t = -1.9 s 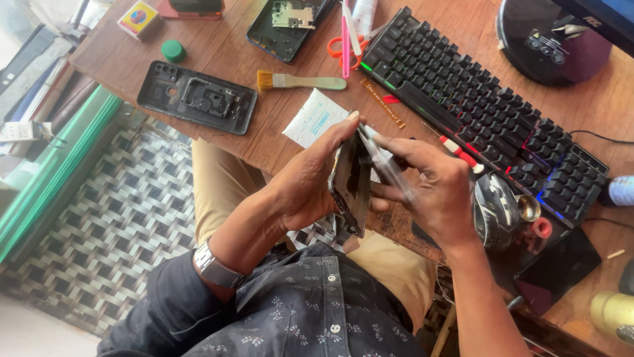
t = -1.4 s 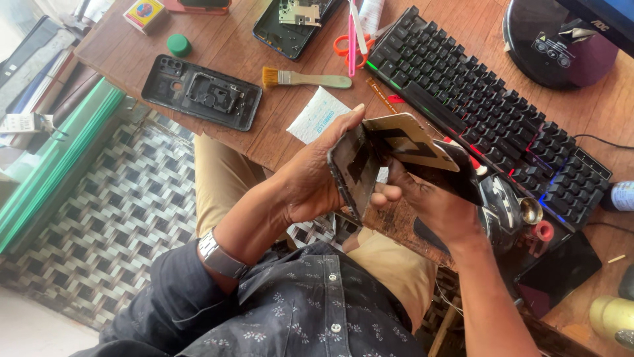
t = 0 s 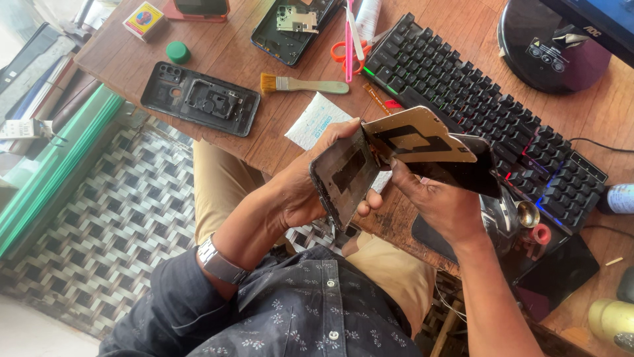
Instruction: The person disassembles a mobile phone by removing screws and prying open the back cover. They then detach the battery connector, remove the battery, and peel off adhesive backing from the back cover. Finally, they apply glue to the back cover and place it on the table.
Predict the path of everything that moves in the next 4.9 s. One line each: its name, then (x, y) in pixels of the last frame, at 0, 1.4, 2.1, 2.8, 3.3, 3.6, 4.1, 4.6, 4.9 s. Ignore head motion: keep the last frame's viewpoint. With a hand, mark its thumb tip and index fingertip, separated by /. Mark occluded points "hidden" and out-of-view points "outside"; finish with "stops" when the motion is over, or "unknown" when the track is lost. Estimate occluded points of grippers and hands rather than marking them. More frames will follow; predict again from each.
opened phone body with battery: (345, 177) (341, 176) (342, 175) (343, 175) (340, 178) (338, 180) (338, 183) (337, 197) (335, 204)
black glass phone screen: (451, 173) (459, 163) (465, 161) (471, 154) (483, 152) (486, 149) (423, 177) (384, 215) (377, 223)
left hand: (349, 119)/(390, 152) (349, 118)/(389, 157) (347, 120)/(388, 149) (348, 119)/(393, 146) (348, 125)/(392, 151) (345, 128)/(393, 153) (343, 139)/(380, 116) (345, 144)/(375, 123) (343, 156)/(373, 133)
right hand: (392, 166)/(401, 154) (396, 160)/(401, 143) (399, 161)/(401, 153) (405, 158)/(406, 147) (409, 156)/(409, 141) (414, 157)/(414, 147) (393, 174)/(392, 146) (387, 190)/(389, 156) (394, 192)/(388, 166)

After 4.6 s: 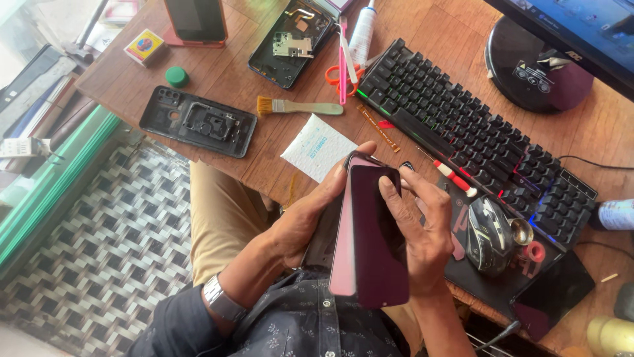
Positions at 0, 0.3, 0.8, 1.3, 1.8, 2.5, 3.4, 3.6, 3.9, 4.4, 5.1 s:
opened phone body with battery: (332, 218) (329, 226) (311, 207) (295, 216) (322, 202) (354, 185) (338, 168) (343, 173) (349, 182) (349, 183) (339, 179)
black glass phone screen: (378, 236) (373, 243) (426, 195) (348, 171) (372, 215) stops
brown bottle with blue label: (613, 215) (613, 215) (613, 215) (613, 215) (613, 215) (613, 215) (613, 215) (613, 215) (613, 215) (618, 216) (368, 271)
gold bottle cap: hidden hidden hidden hidden hidden hidden hidden outside outside (521, 231) (365, 247)
left hand: (338, 167)/(368, 145) (337, 178)/(366, 154) (281, 156)/(314, 131) (267, 178)/(301, 141) (344, 208)/(326, 152) (373, 215)/(331, 121) (336, 202)/(377, 118) (340, 207)/(380, 132) (345, 218)/(389, 148) (348, 216)/(385, 140) (375, 255)/(395, 256)
right hand: (381, 212)/(382, 179) (388, 213)/(381, 188) (400, 196)/(408, 180) (374, 169)/(380, 158) (340, 211)/(341, 182) (387, 195)/(392, 169) (483, 207)/(494, 196) (548, 247)/(569, 239) (631, 239)/outside (623, 206)/(615, 204) (347, 292)/(366, 232)

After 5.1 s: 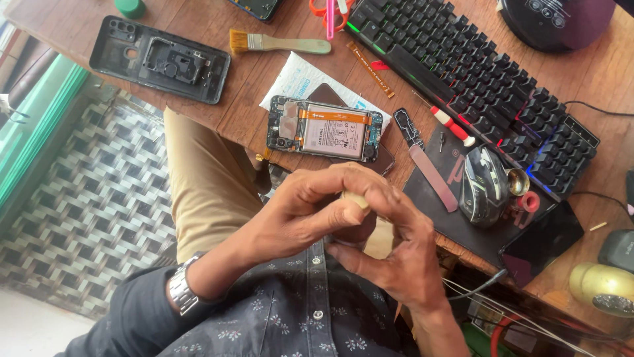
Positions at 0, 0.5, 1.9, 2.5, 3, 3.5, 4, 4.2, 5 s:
brown bottle with blue label: (353, 223) (381, 201) (418, 146) (397, 118) (389, 117) (389, 114) (383, 119) (388, 115) (397, 111)
gold bottle cap: (355, 202) (343, 184) (339, 140) (320, 128) (306, 119) (309, 115) stops
left hand: (362, 207)/(383, 207) (377, 208)/(354, 164) (342, 129)/(333, 139) (311, 154)/(297, 117) (332, 174)/(317, 97) stops
right hand: (333, 246)/(353, 184) (353, 214)/(383, 173) (424, 169)/(427, 132) (426, 146)/(412, 112) (431, 150)/(414, 115) (433, 151)/(418, 114) (433, 142)/(414, 117) (437, 144)/(418, 116) (447, 147)/(432, 110)

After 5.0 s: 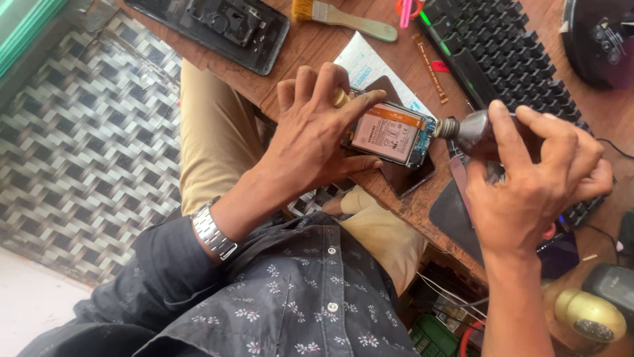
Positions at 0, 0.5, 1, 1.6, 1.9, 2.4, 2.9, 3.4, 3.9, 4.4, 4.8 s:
brown bottle with blue label: (493, 135) (495, 120) (494, 117) (479, 137) (471, 142) (496, 143) (517, 155) (477, 151) (484, 141) (585, 160) outside
left hand: (374, 171)/(382, 93) (375, 170)/(383, 94) (374, 170)/(382, 94) (376, 172)/(384, 94) (354, 162)/(359, 53) (331, 153)/(343, 45) (335, 162)/(345, 67) (337, 156)/(351, 78) (336, 155)/(349, 80) (332, 154)/(344, 82) (338, 167)/(352, 81)
right hand: (492, 166)/(493, 129) (491, 151)/(489, 115) (496, 150)/(494, 111) (477, 167)/(471, 131) (475, 168)/(473, 134) (476, 169)/(502, 133) (506, 182)/(525, 151) (477, 179)/(477, 149) (487, 167)/(487, 139) (537, 176)/(595, 156) outside

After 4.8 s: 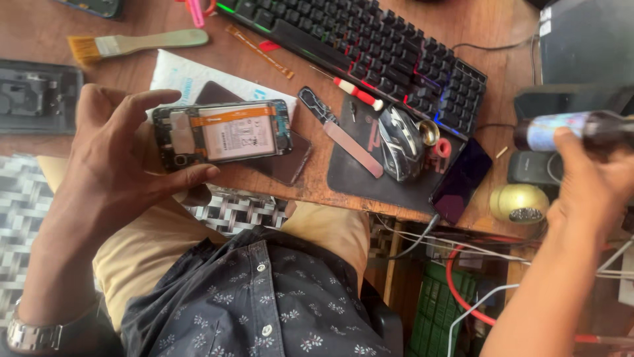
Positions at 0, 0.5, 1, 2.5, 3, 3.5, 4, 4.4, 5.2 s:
opened phone body with battery: (224, 133) (238, 131) (240, 132) (241, 133) (238, 136) stops
brown bottle with blue label: (573, 132) (513, 132) hidden (489, 137) stops
flat metal pry tool: (354, 150) (354, 150) (354, 150) (322, 134) (304, 120) (305, 117) (303, 117) (304, 118) (310, 100)
left hand: (212, 181)/(172, 93) (239, 176)/(227, 97) (243, 170)/(233, 100) (237, 169)/(236, 101) (239, 173)/(236, 102) (239, 175)/(236, 103) (239, 177)/(237, 103) (234, 179)/(238, 106) (232, 175)/(238, 107)
right hand: (559, 132)/(607, 114) (509, 132)/(515, 128) (430, 129)/(441, 124) (324, 130)/(331, 128) (298, 120)/(287, 107) (293, 119)/(287, 109) (291, 121)/(283, 112) (304, 118)/(288, 121) (295, 129)/(294, 142)

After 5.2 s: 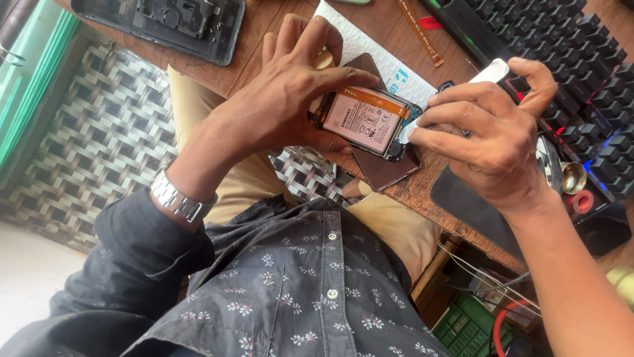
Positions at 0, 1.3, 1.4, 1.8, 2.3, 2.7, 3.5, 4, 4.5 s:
opened phone body with battery: (359, 119) (358, 121) (358, 121) (365, 123) (370, 125) (382, 109) (411, 86) (421, 79) (444, 62)
gold bottle cap: (323, 60) (332, 50) (336, 52) hidden hidden hidden hidden hidden hidden
flat metal pry tool: (456, 101) (426, 172) (425, 172) (441, 187) (443, 190) (461, 185) (480, 151) (515, 132) (519, 104)
left hand: (337, 151)/(374, 86) (331, 154)/(376, 87) (331, 155)/(376, 90) (335, 157)/(373, 86) (341, 157)/(383, 86) (357, 145)/(391, 71) (395, 140)/(389, 48) (422, 126)/(394, 46) (446, 95)/(389, 65)
right hand: (421, 127)/(415, 140) (416, 158)/(402, 137) (415, 159)/(401, 140) (435, 156)/(416, 143) (436, 154)/(416, 144) (434, 141)/(457, 121) (451, 115)/(461, 94) (480, 101)/(469, 92) (488, 77)/(480, 100)

